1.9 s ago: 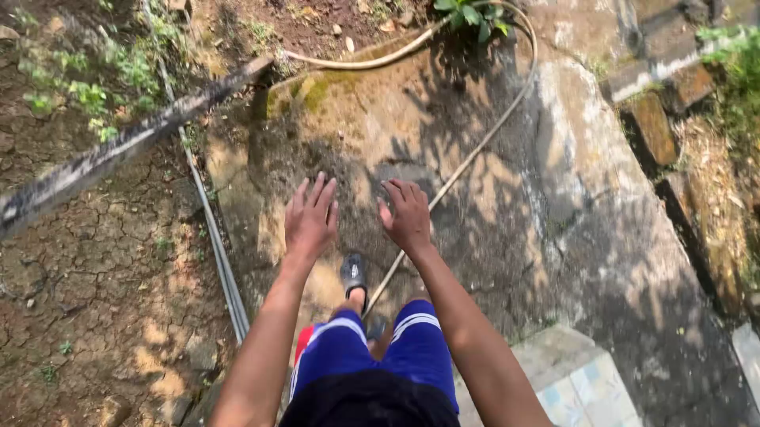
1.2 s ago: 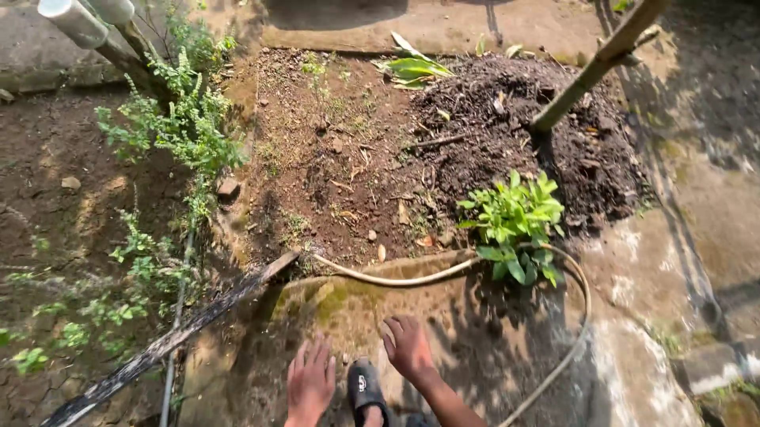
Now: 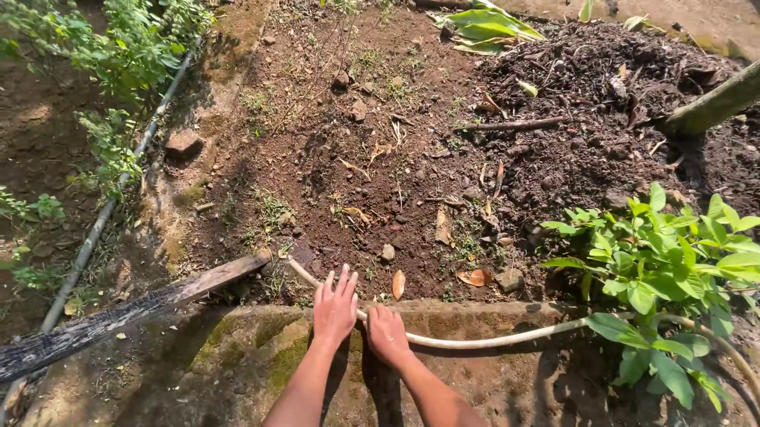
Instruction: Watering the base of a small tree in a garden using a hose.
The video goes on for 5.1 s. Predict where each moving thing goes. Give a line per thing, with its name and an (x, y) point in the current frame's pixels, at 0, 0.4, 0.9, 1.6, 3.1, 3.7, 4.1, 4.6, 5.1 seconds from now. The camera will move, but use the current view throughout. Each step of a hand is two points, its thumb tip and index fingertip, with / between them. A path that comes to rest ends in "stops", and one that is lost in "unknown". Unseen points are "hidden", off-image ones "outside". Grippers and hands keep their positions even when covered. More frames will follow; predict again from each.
beige garden hose: (475, 344) (499, 339) outside hidden hidden hidden hidden outside outside
left hand: (356, 296)/(354, 271) (368, 272)/(364, 247) (521, 250)/(504, 205) outside unknown
right hand: (364, 321)/(369, 315) (383, 287)/(391, 287) (521, 308)/(532, 305) outside unknown

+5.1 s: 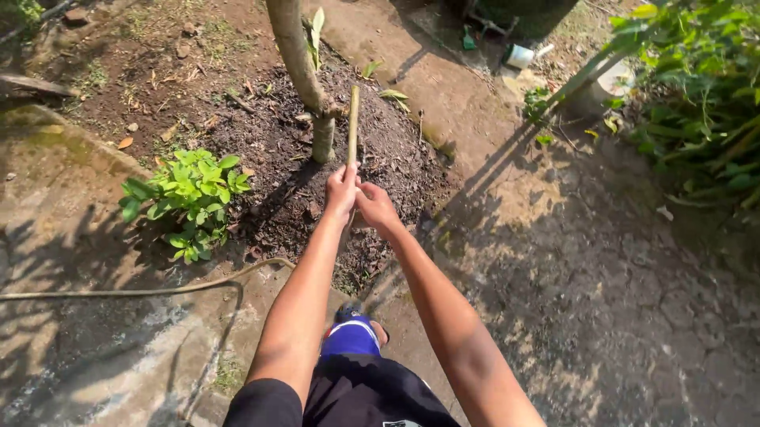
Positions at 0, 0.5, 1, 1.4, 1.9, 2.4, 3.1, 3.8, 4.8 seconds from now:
beige garden hose: (273, 261) (298, 229) (314, 214) (299, 217) (226, 259) (221, 260) (247, 246) (262, 241) (285, 240)
left hand: (354, 163)/(361, 163) (359, 159)/(362, 159) (361, 159)/(372, 180) (349, 167)/(355, 180) (315, 183)/(317, 195) (311, 173)/(324, 188) (325, 207)/(327, 221) (328, 212)/(331, 223) (340, 217)/(345, 226)
right hand: (355, 188)/(355, 187) (356, 129)/(356, 120) (343, 136)/(341, 124) (338, 128)/(336, 117) (302, 136)/(303, 121) (299, 140)/(298, 124) (316, 177)/(319, 164) (319, 177)/(323, 169) (336, 194)/(329, 182)

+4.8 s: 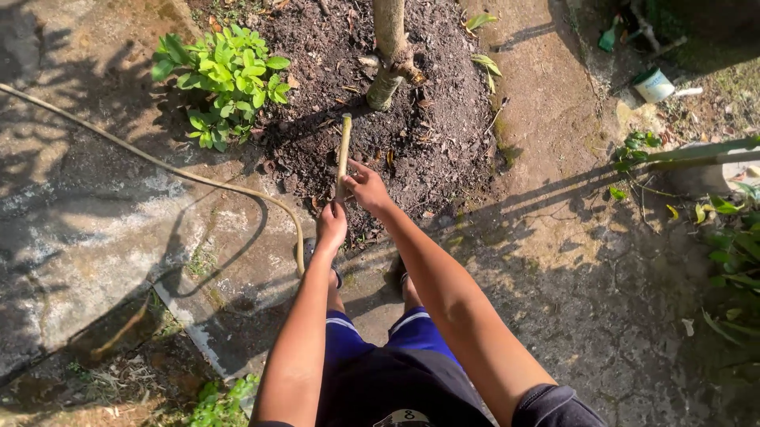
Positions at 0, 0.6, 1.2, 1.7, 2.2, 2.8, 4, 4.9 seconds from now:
beige garden hose: (271, 199) (300, 208) (300, 204) (304, 201) (326, 203) (337, 192) (344, 200) (362, 207)
left hand: (339, 200)/(342, 208) (370, 197)/(373, 208) (373, 188)/(377, 199) (380, 189)/(382, 194) (400, 172)/(398, 168) (417, 163)/(415, 161) (422, 170)/(424, 179) (436, 172)/(437, 180)
right hand: (345, 177)/(346, 157) (419, 211)/(416, 203) (422, 187)/(419, 184) (382, 171)/(388, 156) (391, 159)/(393, 147) (405, 145)/(404, 134) (406, 142)/(403, 133) (421, 145)/(419, 138)

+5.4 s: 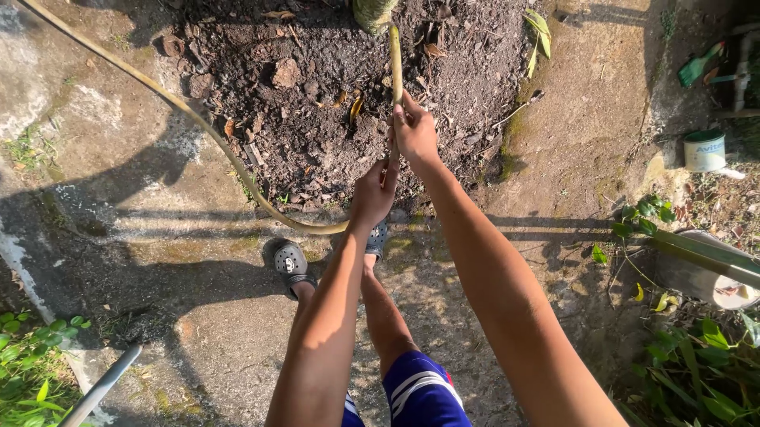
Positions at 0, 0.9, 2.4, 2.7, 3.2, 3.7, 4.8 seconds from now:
beige garden hose: (261, 199) (261, 215) (405, 182) (393, 170) (388, 184) (404, 159) (418, 143)
left hand: (396, 167)/(396, 172) (382, 182)/(378, 165) (526, 108)/(512, 99) (525, 97)/(511, 87) (508, 120)/(494, 117) (514, 68)/(500, 62) (524, 41)/(506, 34)
right hand: (395, 109)/(400, 88) (375, 128)/(378, 101) (513, 49)/(507, 20) (515, 29)/outside (490, 69)/(481, 47) (496, 9)/outside outside

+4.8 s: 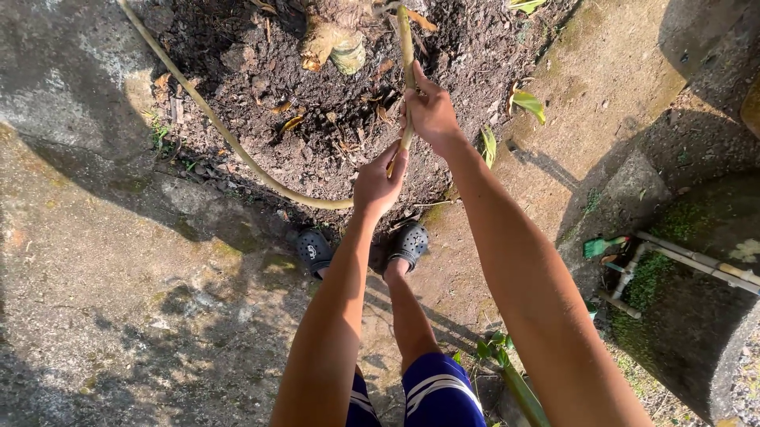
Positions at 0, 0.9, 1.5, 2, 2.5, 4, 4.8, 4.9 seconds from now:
beige garden hose: (275, 186) (274, 193) (276, 189) (279, 197) (281, 195) (228, 232) (212, 243) (212, 246)
left hand: (404, 153)/(402, 137) (396, 162)/(392, 149) (403, 157)/(400, 143) (408, 179)/(407, 168) (411, 174)/(408, 162) (336, 199)/(335, 185) (318, 205)/(319, 193) (314, 207)/(314, 197)
right hand: (406, 93)/(412, 64) (401, 98)/(407, 72) (409, 86)/(414, 61) (418, 119)/(424, 96) (423, 115)/(428, 92) (327, 137)/(330, 115) (310, 147)/(314, 125) (304, 149)/(306, 125)

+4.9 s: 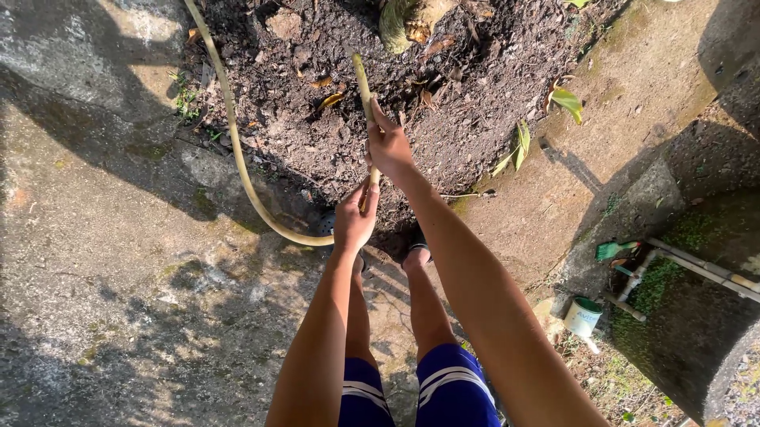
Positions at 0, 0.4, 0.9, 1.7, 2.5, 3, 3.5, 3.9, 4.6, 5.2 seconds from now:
beige garden hose: (268, 219) (278, 214) (293, 205) (295, 206) (302, 210) (327, 185) (333, 182) (337, 171) (335, 181) (357, 163)
left hand: (376, 187)/(374, 176) (399, 199)/(396, 190) (401, 181)/(396, 167) (395, 191)/(391, 177) (414, 202)/(410, 188) (453, 165)/(451, 149) (464, 171)/(460, 155) (467, 151)/(462, 135) (459, 155)/(455, 140) (481, 139)/(478, 123)
right hand: (370, 125)/(373, 100) (402, 143)/(405, 124) (391, 115)/(390, 85) (381, 128)/(377, 101) (414, 144)/(413, 120) (459, 98)/(466, 71) (475, 113)/(482, 93) (480, 84)/(485, 62) (464, 92)/(466, 69) (502, 66)/(508, 42)

